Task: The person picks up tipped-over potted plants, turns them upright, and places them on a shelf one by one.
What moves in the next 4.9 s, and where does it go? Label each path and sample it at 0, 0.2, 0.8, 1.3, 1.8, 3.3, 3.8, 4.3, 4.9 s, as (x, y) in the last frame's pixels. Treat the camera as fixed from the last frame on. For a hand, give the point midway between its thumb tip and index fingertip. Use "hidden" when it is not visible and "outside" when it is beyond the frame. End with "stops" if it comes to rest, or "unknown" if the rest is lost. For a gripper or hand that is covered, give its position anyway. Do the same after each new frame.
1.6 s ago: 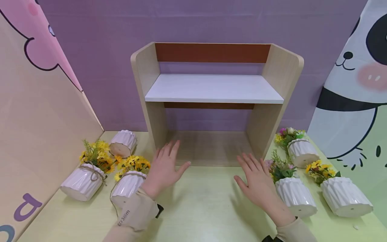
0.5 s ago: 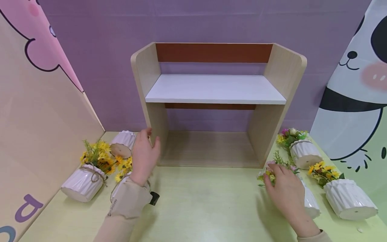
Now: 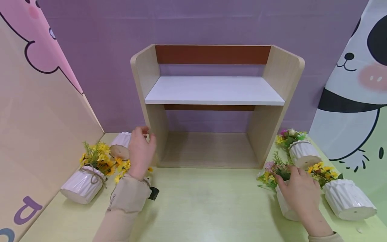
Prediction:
white pot of pink, yellow and white flowers: (287, 190) (286, 189) (287, 189) (287, 190) (287, 189) (273, 180) (268, 171) (257, 160) (243, 143)
right hand: (275, 170) (278, 170) (280, 176) (281, 178) (277, 189) (266, 172) (261, 163) (252, 154) (241, 139)

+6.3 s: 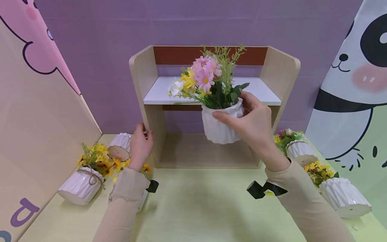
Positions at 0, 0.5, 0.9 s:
white pot of pink, yellow and white flowers: (220, 106) (214, 88) (208, 77)
right hand: (217, 106) (210, 88) (205, 76)

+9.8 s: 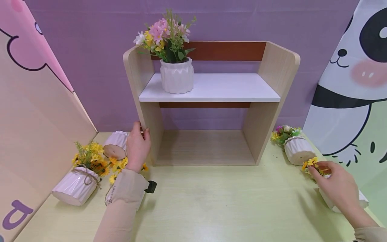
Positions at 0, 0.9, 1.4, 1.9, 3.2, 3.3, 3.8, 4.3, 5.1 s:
white pot of sunflowers with a dark red flower: (331, 188) (331, 185) (330, 185) (330, 185) (327, 186) (326, 186) (321, 183) (316, 181) (306, 171)
right hand: (303, 165) (321, 171) (324, 176) (322, 181) (322, 182) (322, 182) (316, 179) (310, 177) (300, 166)

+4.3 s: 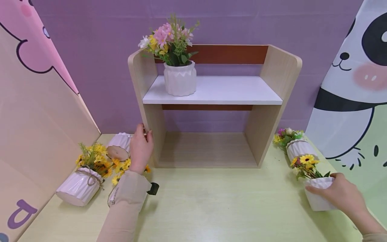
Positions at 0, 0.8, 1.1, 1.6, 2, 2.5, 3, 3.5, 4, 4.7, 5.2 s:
white pot of sunflowers with a dark red flower: (318, 184) (308, 172) (303, 166) (295, 155) (287, 145) (279, 133) (271, 124) (263, 108) (257, 93) (247, 78) (240, 73)
right hand: (313, 180) (303, 169) (298, 164) (291, 154) (284, 145) (275, 133) (266, 123) (261, 110) (256, 96) (245, 81) (238, 77)

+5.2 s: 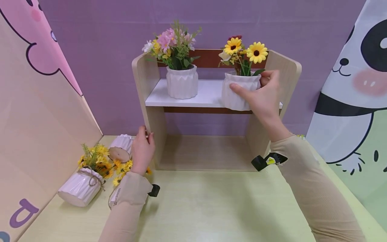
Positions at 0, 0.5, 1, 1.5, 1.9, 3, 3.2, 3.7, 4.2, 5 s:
white pot of sunflowers with a dark red flower: (241, 77) (233, 75) (227, 72) (223, 71) (221, 69) stops
right hand: (239, 81) (230, 78) (224, 75) (219, 74) (217, 73) (221, 75) (225, 77) (241, 85) (256, 100) (289, 115)

